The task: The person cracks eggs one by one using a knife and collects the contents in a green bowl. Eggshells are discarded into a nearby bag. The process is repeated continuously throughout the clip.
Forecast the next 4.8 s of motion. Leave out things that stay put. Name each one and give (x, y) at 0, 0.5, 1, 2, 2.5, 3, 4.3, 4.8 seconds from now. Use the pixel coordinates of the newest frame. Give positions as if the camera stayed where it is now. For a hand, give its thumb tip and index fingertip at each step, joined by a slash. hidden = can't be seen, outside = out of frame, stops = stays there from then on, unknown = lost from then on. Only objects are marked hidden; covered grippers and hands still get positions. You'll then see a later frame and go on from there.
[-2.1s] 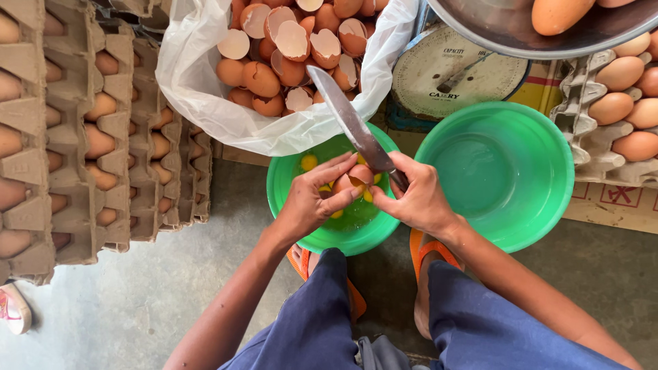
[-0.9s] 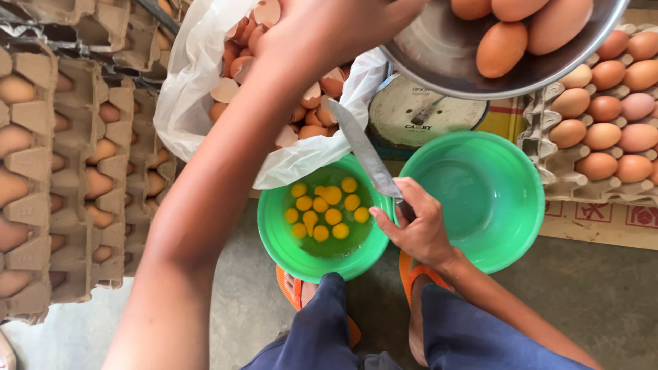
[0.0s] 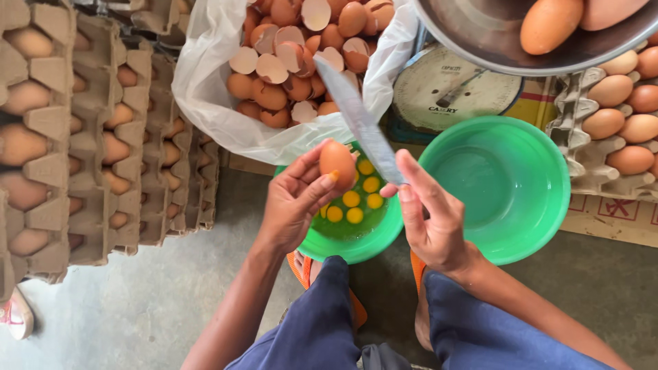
knife with dark handle: (368, 134) (364, 136) (356, 153) (363, 160) (407, 149) (415, 152) (354, 149) (359, 152)
brown egg: (337, 164) (348, 178) (355, 193) (343, 186) hidden hidden hidden hidden
brown egg: (551, 24) (551, 24) (551, 24) (551, 24) (551, 24) (536, 41) (352, 189) (355, 195)
left hand: (332, 174)/(331, 139) (342, 195)/(346, 156) (357, 201)/(361, 178) (349, 198)/(345, 165) unknown
right hand: (407, 191)/(408, 157) (375, 189)/(382, 150) (365, 210)/(377, 197) (374, 206)/(380, 178) (402, 202)/(409, 179) (410, 202)/(414, 181) (360, 206)/(370, 190) (365, 210)/(378, 200)

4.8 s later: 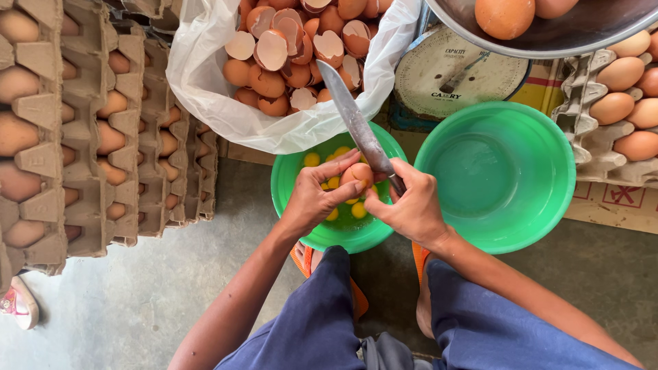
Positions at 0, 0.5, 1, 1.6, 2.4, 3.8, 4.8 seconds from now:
knife with dark handle: (361, 132) (359, 136) (373, 140) (400, 154) (369, 131) (359, 138) (391, 134)
brown egg: (357, 178) (349, 181) (331, 164) hidden hidden hidden hidden
brown egg: (505, 13) (505, 13) (505, 13) (420, 81) (326, 157) (363, 180) (331, 136)
left hand: (362, 188)/(362, 159) (355, 195)/(355, 162) (336, 179)/(334, 141) (575, 35)/outside (325, 168)/(328, 130) (368, 189)/(372, 167) (332, 159)/(342, 113)
right hand: (367, 192)/(380, 182) (371, 193)/(373, 173) (380, 195)/(383, 165) (391, 194)/(401, 169) (404, 182)/(407, 142) (373, 196)/(381, 177) (390, 193)/(393, 162)

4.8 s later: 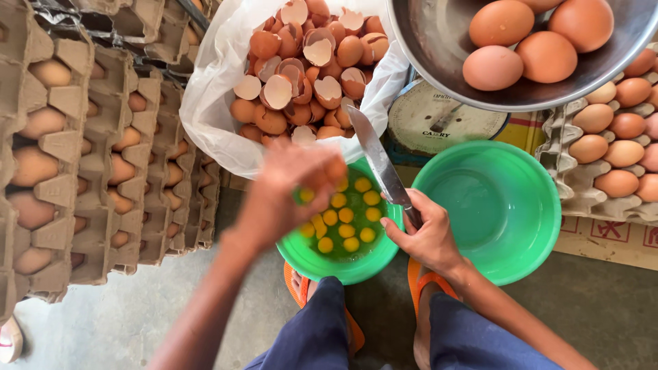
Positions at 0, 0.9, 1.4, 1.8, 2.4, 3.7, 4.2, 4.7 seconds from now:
knife with dark handle: (382, 168) (400, 180) (375, 159) (350, 174) (357, 164) (373, 172) (386, 172) (393, 171)
pinkish brown egg: (492, 68) (502, 65) (338, 179) (346, 193) (356, 205) (317, 180) hidden hidden
brown egg: (502, 25) (502, 25) (502, 25) (502, 25) (502, 25) (502, 25) (502, 25) (470, 25)
left hand: (328, 191)/(336, 150) (496, 82)/(514, 38) (330, 183)/(337, 160) (335, 194)/(342, 173) (361, 209)/(363, 186) (326, 195)/(331, 160) (473, 37)/(446, 15) (452, 55)/(444, 16)
right hand: (383, 222)/(385, 194) (397, 226)/(401, 202) (403, 208)/(405, 172) (387, 213)/(379, 175) (367, 217)/(380, 207) (378, 219)/(384, 196) (387, 220)/(393, 197) (393, 218)/(395, 198)

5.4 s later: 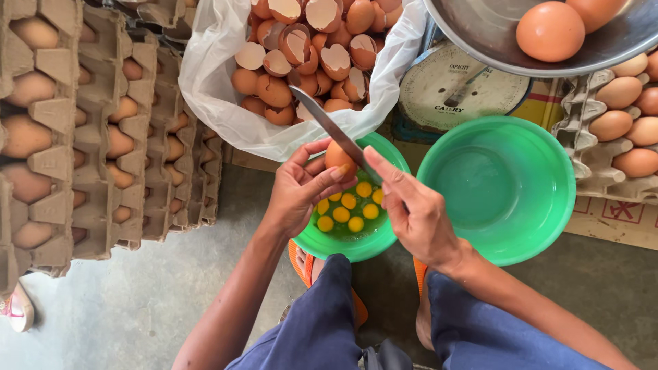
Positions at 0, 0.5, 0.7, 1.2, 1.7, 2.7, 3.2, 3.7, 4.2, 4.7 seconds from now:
knife with dark handle: (347, 144) (365, 132) (364, 140) (370, 137) (358, 156) (403, 153) (407, 150) (385, 130) (368, 130) (363, 147)
brown egg: (342, 158) (357, 175) (360, 183) (360, 185) (354, 188) hidden hidden hidden hidden hidden
brown egg: (550, 31) (550, 31) (550, 31) (550, 31) (550, 31) (555, 43) (495, 16) (342, 164) (360, 175) (364, 185)
left hand: (338, 171)/(336, 142) (354, 181)/(360, 158) (365, 188)/(366, 167) (361, 191)/(363, 164) (357, 199)/(357, 169) (539, 52)/(576, 17) (477, 53)/(490, 2) (329, 171)/(338, 145) (351, 180)/(364, 154) (364, 191)/(370, 170)
right hand: (385, 187)/(373, 149) (367, 192)/(376, 174) (370, 199)/(382, 188) (374, 196)/(377, 179) (373, 200)/(373, 177) (400, 199)/(412, 180) (410, 190)/(413, 179) (408, 191)/(405, 156) (372, 185)/(378, 163) (374, 203)/(380, 183)

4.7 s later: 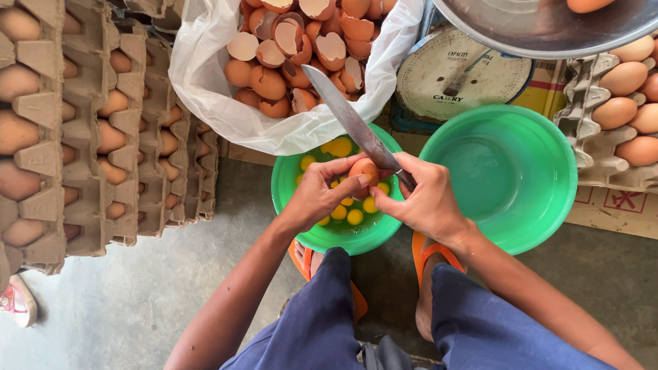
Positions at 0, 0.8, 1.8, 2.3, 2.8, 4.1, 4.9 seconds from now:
knife with dark handle: (362, 134) (360, 168) (418, 134) (418, 137) (396, 123) (354, 139) (359, 150)
brown egg: hidden hidden hidden hidden (319, 74) (358, 177) (350, 178)
left hand: (363, 180)/(370, 158) (350, 202)/(358, 161) unknown
right hand: (374, 192)/(380, 171) (381, 187)/(373, 166) (413, 185)/(431, 154) (412, 188)/(426, 158) (418, 168)/(418, 132) (370, 191)/(377, 170) (372, 193)/(380, 165)

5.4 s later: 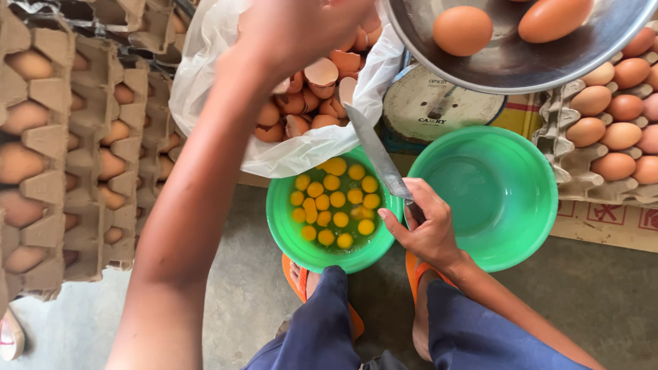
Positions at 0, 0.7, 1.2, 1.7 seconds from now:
knife with dark handle: (382, 162) (384, 162) (326, 152) (351, 144)
brown egg: (463, 31) (334, 50) (333, 167) (350, 185)
right hand: (382, 209)/(393, 186) (396, 197)/(397, 177) (380, 200)/(369, 164) (355, 199)/(365, 173)

